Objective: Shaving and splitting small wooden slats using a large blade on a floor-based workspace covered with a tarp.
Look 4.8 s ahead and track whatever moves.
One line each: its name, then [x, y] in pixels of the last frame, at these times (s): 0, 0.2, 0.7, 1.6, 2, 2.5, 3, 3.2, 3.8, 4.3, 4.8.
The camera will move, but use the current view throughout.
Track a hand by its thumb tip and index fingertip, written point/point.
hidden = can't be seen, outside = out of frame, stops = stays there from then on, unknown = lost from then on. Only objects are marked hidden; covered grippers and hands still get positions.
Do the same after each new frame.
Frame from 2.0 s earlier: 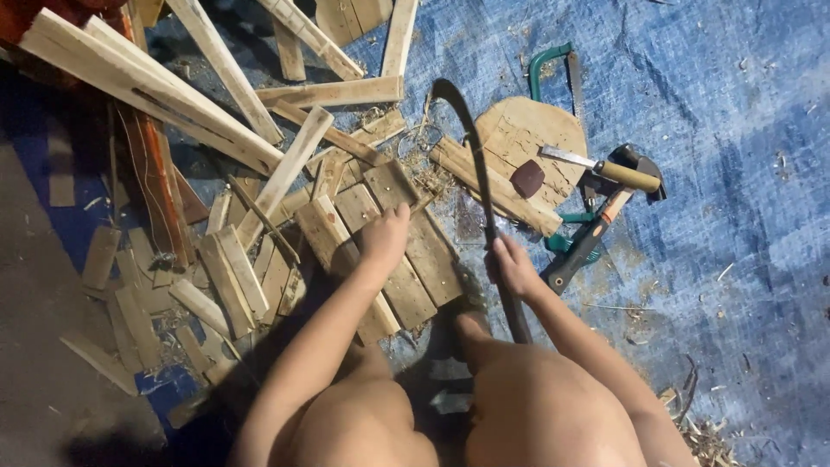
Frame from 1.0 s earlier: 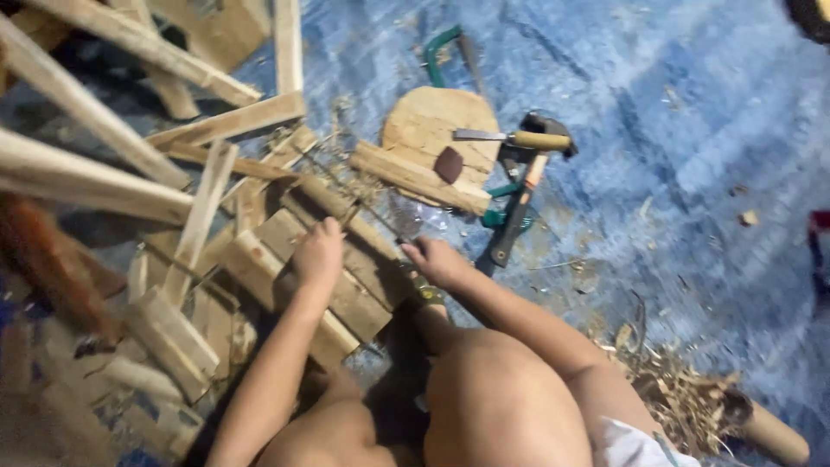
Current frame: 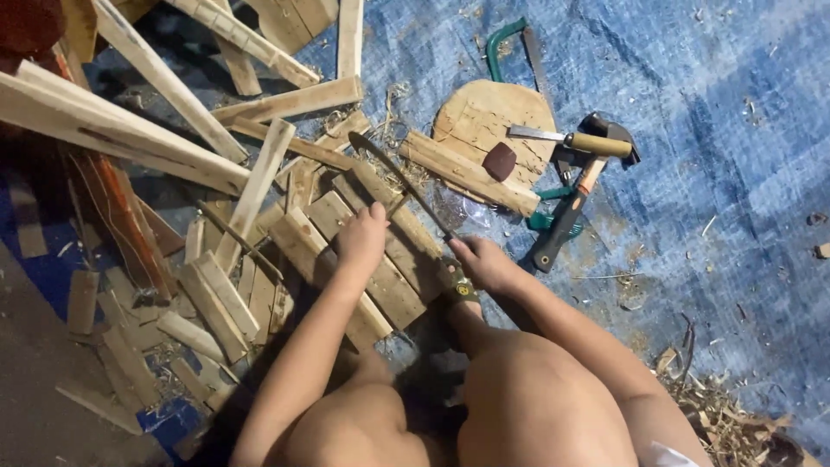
long-handled curved blade: [440, 224] [455, 196] [436, 224] [443, 223] [442, 203] [438, 223] [442, 208] [428, 237] stops
short flat wooden slat: [392, 209] [393, 209] [392, 210] [392, 210] [392, 209] [397, 208] [374, 215] stops
left hand: [388, 225]/[375, 215] [385, 225]/[373, 215] [387, 222]/[376, 218] [382, 215]/[376, 221] [381, 216]/[380, 221] [381, 218]/[382, 224] [369, 237]/[360, 226] [367, 227]/[359, 227] [364, 226]/[361, 226] stops
right hand: [451, 243]/[456, 262] [471, 223]/[471, 238] [442, 241]/[455, 260] [452, 238]/[461, 259] [453, 227]/[459, 241] [448, 241]/[454, 258] [456, 236]/[455, 246] [438, 254]/[447, 267] [434, 249]/[445, 258] [436, 251]/[444, 262] [432, 256]/[446, 265]

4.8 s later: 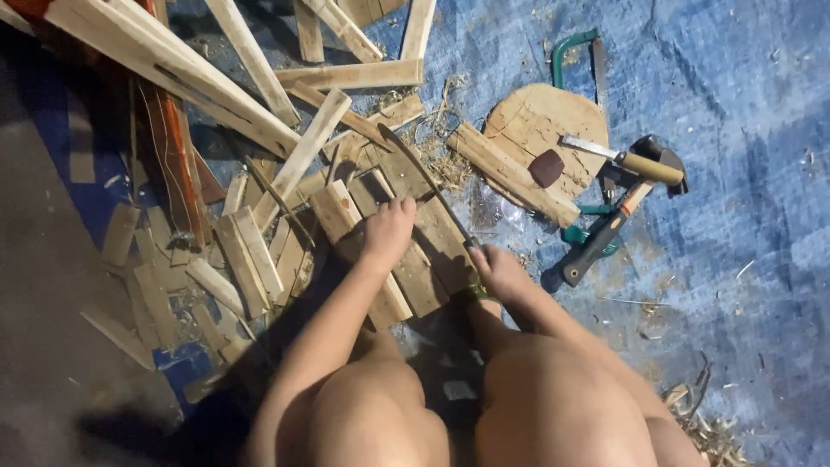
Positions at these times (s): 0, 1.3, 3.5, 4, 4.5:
long-handled curved blade: [463, 231] [469, 224] [543, 229] [522, 217] [522, 217]
short flat wooden slat: [420, 200] [422, 198] [388, 200] stops
right hand: [471, 251]/[481, 263] [473, 238]/[481, 256] [560, 233]/[569, 225] [820, 281]/[810, 263] [576, 251]/[584, 240]

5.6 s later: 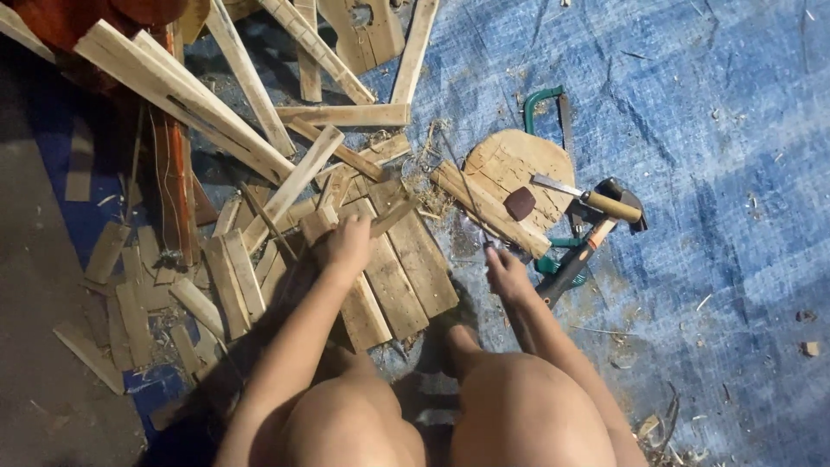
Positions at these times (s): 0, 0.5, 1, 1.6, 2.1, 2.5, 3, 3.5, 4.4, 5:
long-handled curved blade: [482, 231] [450, 236] [443, 247] [444, 240] [456, 246] [456, 248] [460, 245] [462, 227] [463, 212] [453, 242]
right hand: [485, 249]/[486, 265] [458, 252]/[458, 272] [452, 259]/[458, 274] [448, 256]/[453, 273] [450, 263]/[457, 272] [451, 265]/[457, 274] [456, 259]/[458, 273] [469, 246]/[466, 266] [471, 245]/[466, 266] [463, 261]/[464, 279]

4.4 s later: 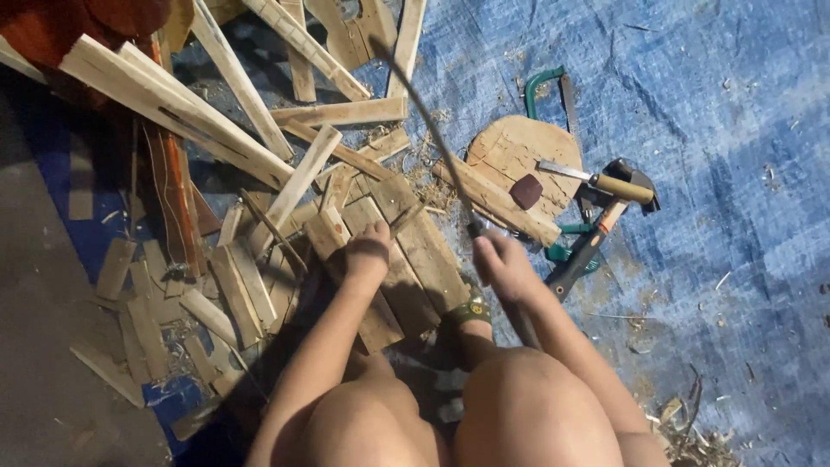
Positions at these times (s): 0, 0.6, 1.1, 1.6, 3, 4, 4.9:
long-handled curved blade: [467, 210] [460, 240] [450, 244] [452, 250] [450, 250] [464, 221] [473, 210]
right hand: [477, 242]/[474, 263] [470, 258]/[473, 276] [458, 261]/[465, 274] [463, 267]/[467, 281] [456, 259]/[462, 274] [472, 253]/[470, 258] [478, 243]/[476, 261]

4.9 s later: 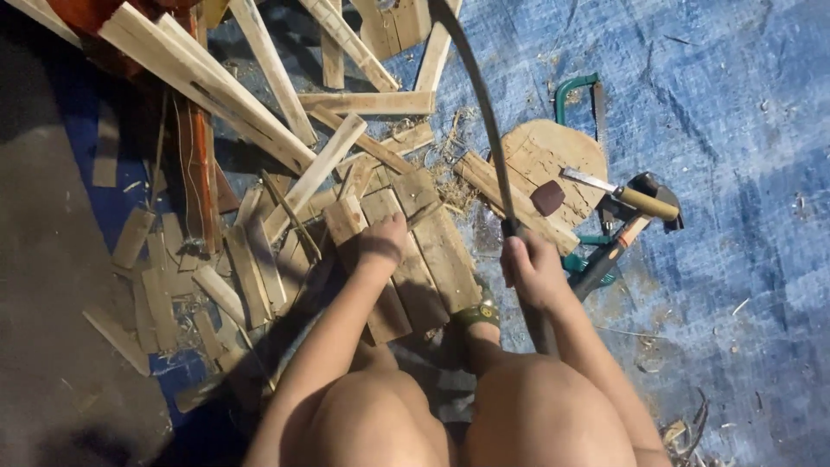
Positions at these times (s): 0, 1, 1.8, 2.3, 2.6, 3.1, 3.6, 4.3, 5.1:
long-handled curved blade: [507, 208] [465, 243] [502, 224] [523, 238] [516, 234] [516, 234] [515, 229] [523, 239] [523, 239]
short flat wooden slat: [418, 217] [419, 218] [410, 225] [414, 230] [426, 236] [432, 248] [423, 243] [403, 239] [403, 239]
left hand: [400, 233]/[394, 226] [396, 226]/[398, 221] [413, 253]/[393, 238] [407, 252]/[393, 241] [411, 258]/[401, 242] [417, 267]/[407, 253] [417, 262]/[407, 248] [285, 274]/[269, 276] [329, 244]/[331, 244]
right hand: [506, 241]/[500, 259] [470, 254]/[474, 268] [506, 248]/[502, 266] [523, 260]/[540, 269] [482, 237]/[498, 218] [466, 237]/[470, 235] [508, 236]/[522, 219] [523, 274]/[543, 261] [519, 274]/[542, 268]

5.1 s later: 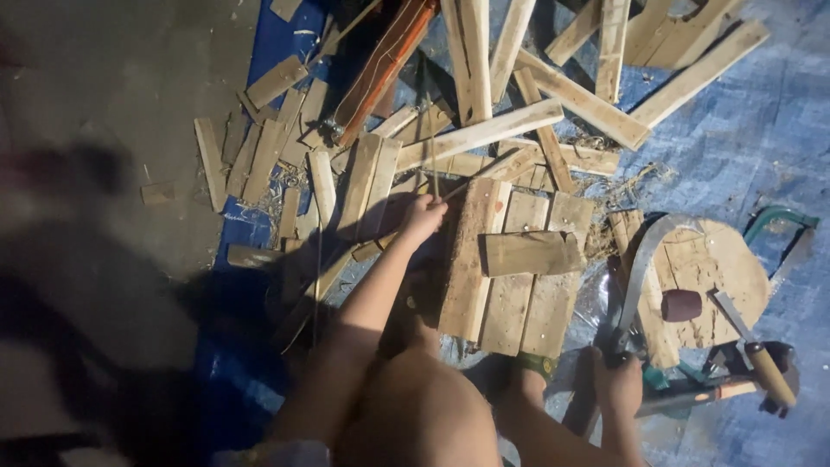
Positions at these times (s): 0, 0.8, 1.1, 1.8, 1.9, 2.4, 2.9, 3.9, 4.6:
long-handled curved blade: [624, 324] [647, 318] [622, 307] [530, 301] [541, 294] [542, 292] [546, 293] [573, 299] [543, 301]
thin bamboo stick: [433, 153] [498, 215] [547, 272] [550, 258] [548, 257] [537, 263] [540, 271] [518, 277] [527, 271]
left hand: [443, 205]/[442, 206] [420, 242]/[422, 229] [461, 278]/[475, 265] [484, 263]/[473, 262] [479, 260]/[466, 262] [473, 268]/[463, 269] [480, 276]/[469, 273] [436, 289]/[435, 278] [450, 291]/[451, 282]
right hand: [595, 351]/[618, 360] [611, 342]/[608, 350] [590, 336]/[588, 350] [539, 328]/[537, 321] [540, 321]/[540, 317] [542, 317]/[540, 317] [548, 315]/[543, 318] [569, 321]/[559, 337] [539, 328]/[532, 337]

